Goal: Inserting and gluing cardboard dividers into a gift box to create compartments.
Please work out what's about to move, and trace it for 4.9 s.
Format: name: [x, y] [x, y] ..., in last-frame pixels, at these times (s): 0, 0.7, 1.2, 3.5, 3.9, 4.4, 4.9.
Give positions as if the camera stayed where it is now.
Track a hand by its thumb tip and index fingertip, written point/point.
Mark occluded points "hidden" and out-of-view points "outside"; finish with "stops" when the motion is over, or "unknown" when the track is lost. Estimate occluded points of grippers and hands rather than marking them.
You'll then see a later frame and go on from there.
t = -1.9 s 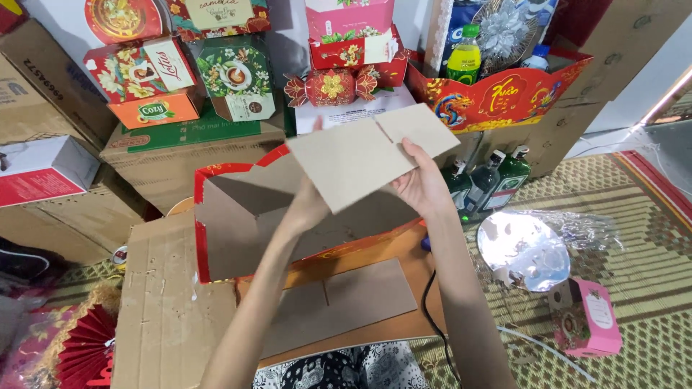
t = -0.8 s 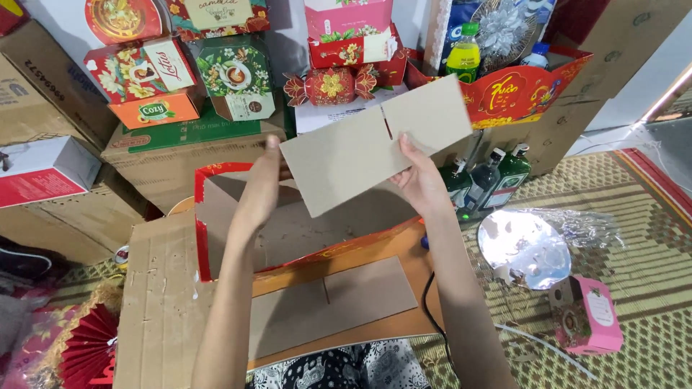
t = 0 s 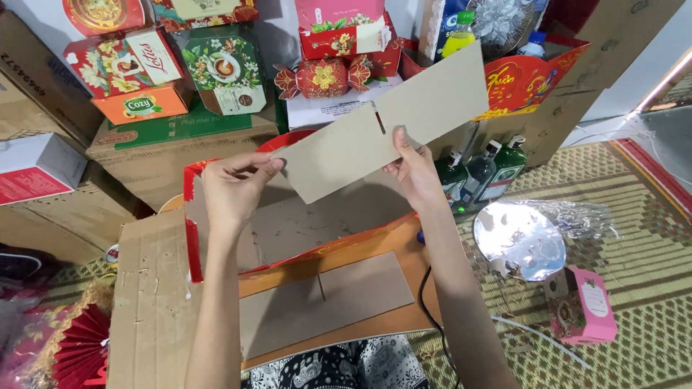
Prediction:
slotted cardboard divider strip: [381, 125] [393, 121] [394, 109] [333, 302] stops
large worn brown cardboard sheet: [160, 305] [160, 305] [160, 305] hidden [273, 101] [318, 118] [319, 124]
left hand: [278, 164]/[275, 158] [300, 174]/[301, 183] [334, 187]/[328, 202] unknown
right hand: [397, 131]/[391, 140] [398, 133]/[395, 136] [416, 95]/[407, 84] [348, 239]/[327, 238] [356, 137]/[355, 114] [370, 152]/[368, 134] [376, 156]/[372, 141]

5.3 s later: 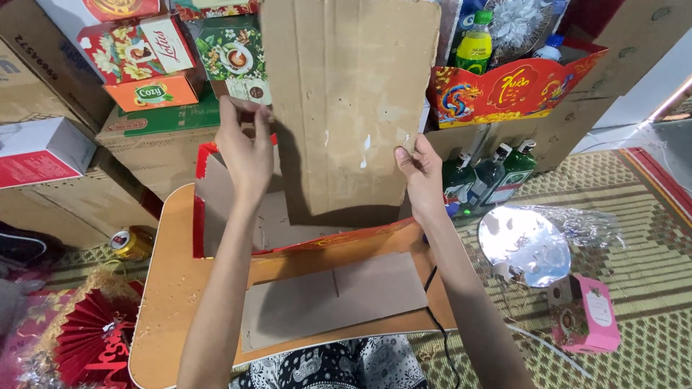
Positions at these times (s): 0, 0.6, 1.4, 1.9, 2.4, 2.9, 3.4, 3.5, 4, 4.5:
large worn brown cardboard sheet: [348, 110] [350, 116] [342, 123] [338, 128] [337, 128] [337, 123] [329, 124] [330, 123] [331, 122] [339, 120]
left hand: [260, 107]/[257, 111] [281, 115]/[275, 111] [277, 122]/[272, 117] [280, 137]/[277, 129] [281, 134]/[274, 130] [321, 176]/[318, 171] [389, 150]/[386, 144] [390, 147]/[387, 144] [389, 154]/[387, 142] [391, 158]/[379, 154]
right hand: [401, 149]/[398, 135] [401, 151]/[398, 136] [392, 156]/[391, 136] [390, 158]/[385, 142] [389, 156]/[385, 142] [389, 159]/[385, 139] [392, 161]/[381, 146] [394, 159]/[381, 148] [398, 155]/[382, 147] [403, 150]/[386, 146]

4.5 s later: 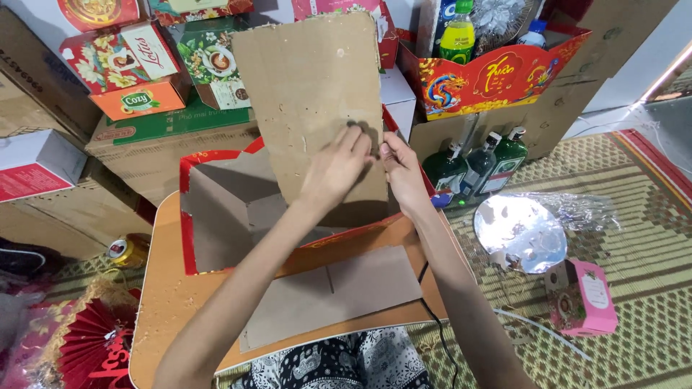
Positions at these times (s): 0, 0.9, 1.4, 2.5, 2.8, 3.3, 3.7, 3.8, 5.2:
large worn brown cardboard sheet: [320, 119] [313, 123] [306, 125] [310, 128] [309, 134] stops
left hand: [374, 154]/[362, 151] [308, 191]/[308, 195] [357, 147]/[361, 140] [317, 123]/[326, 121] [287, 162]/[290, 146] [301, 161]/[299, 158] [300, 154]/[296, 157] [302, 156]/[296, 159] [301, 160]/[295, 164]
right hand: [386, 145]/[368, 142] [381, 143]/[368, 145] [372, 146]/[365, 152] [378, 147]/[372, 153] [376, 147]/[373, 145] [370, 148]/[360, 153] [370, 148]/[360, 156] [370, 147]/[360, 155] [372, 146]/[361, 146]

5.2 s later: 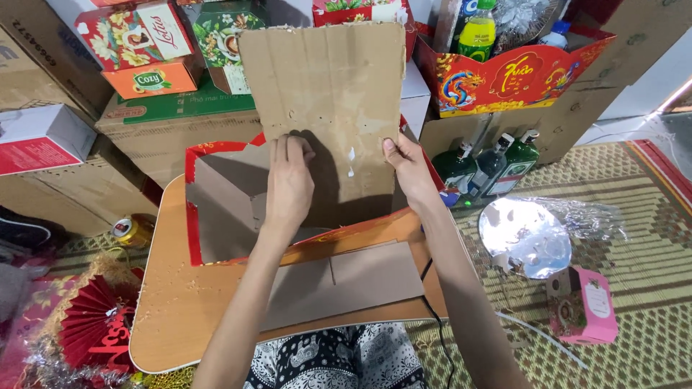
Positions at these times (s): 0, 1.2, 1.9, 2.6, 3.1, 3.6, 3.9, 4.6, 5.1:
large worn brown cardboard sheet: [329, 125] [379, 96] [338, 92] [322, 58] [411, 62] [382, 83] [377, 94] [347, 99] [334, 113]
small white strip of tape: hidden [350, 85] [317, 107] [368, 60] [400, 30] [335, 101] [331, 111] [324, 142] [322, 158]
left hand: [315, 151]/[309, 155] [307, 130]/[306, 136] [249, 117]/[257, 95] [361, 161]/[368, 159] [300, 195]/[285, 178] [344, 119]/[331, 105] [332, 116]/[324, 117] [326, 128]/[319, 122] [321, 137]/[320, 139]
right hand: [387, 140]/[376, 139] [441, 88]/[393, 90] [381, 121]/[381, 109] [384, 78]/[369, 74] [444, 84]/[452, 84] [393, 133]/[393, 130] [389, 145]/[390, 143] [376, 150]/[387, 127] [386, 149]/[379, 136]

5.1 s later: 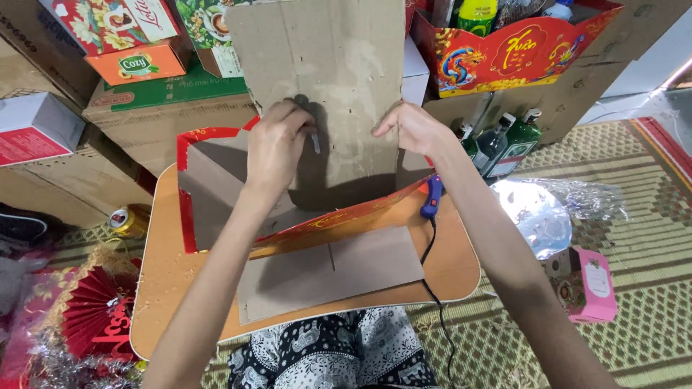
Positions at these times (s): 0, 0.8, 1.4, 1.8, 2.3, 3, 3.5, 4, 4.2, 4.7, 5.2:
small white strip of tape: [316, 143] [279, 178] [252, 205] stops
left hand: [314, 122]/[313, 123] [313, 158]/[306, 158] [275, 140]/[277, 139] [294, 109]/[295, 106] [308, 130]/[308, 127] [327, 139]/[325, 135] [344, 156]/[341, 156] [343, 157]/[342, 157] [338, 155]/[333, 148] [353, 156]/[342, 153] [324, 116]/[319, 122]
right hand: [382, 133]/[375, 120] [383, 128]/[393, 102] [385, 130]/[391, 103] [383, 132]/[382, 112] [386, 133]/[384, 120] [372, 130]/[374, 113] [376, 131]/[373, 119] [380, 138]/[374, 130] [380, 138]/[374, 130] [379, 138]/[376, 123] [377, 135]/[381, 118]

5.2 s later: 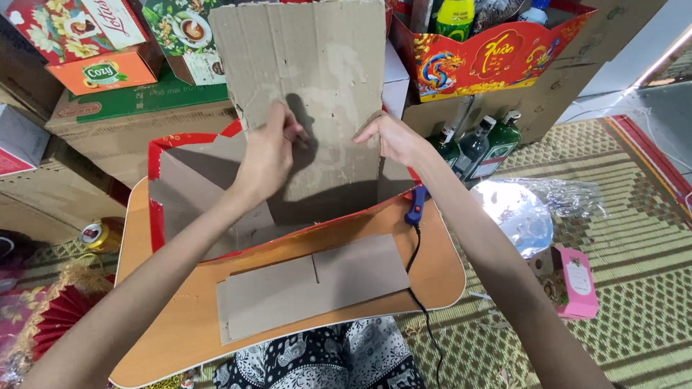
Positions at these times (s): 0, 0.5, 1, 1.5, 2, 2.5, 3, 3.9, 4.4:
left hand: [302, 125]/[297, 131] [299, 173]/[296, 177] [294, 146]/[297, 133] [298, 133]/[302, 134] [307, 156]/[310, 151] [260, 138]/[233, 111] [249, 143]/[234, 133] [250, 128]/[237, 132] [254, 124]/[239, 128]

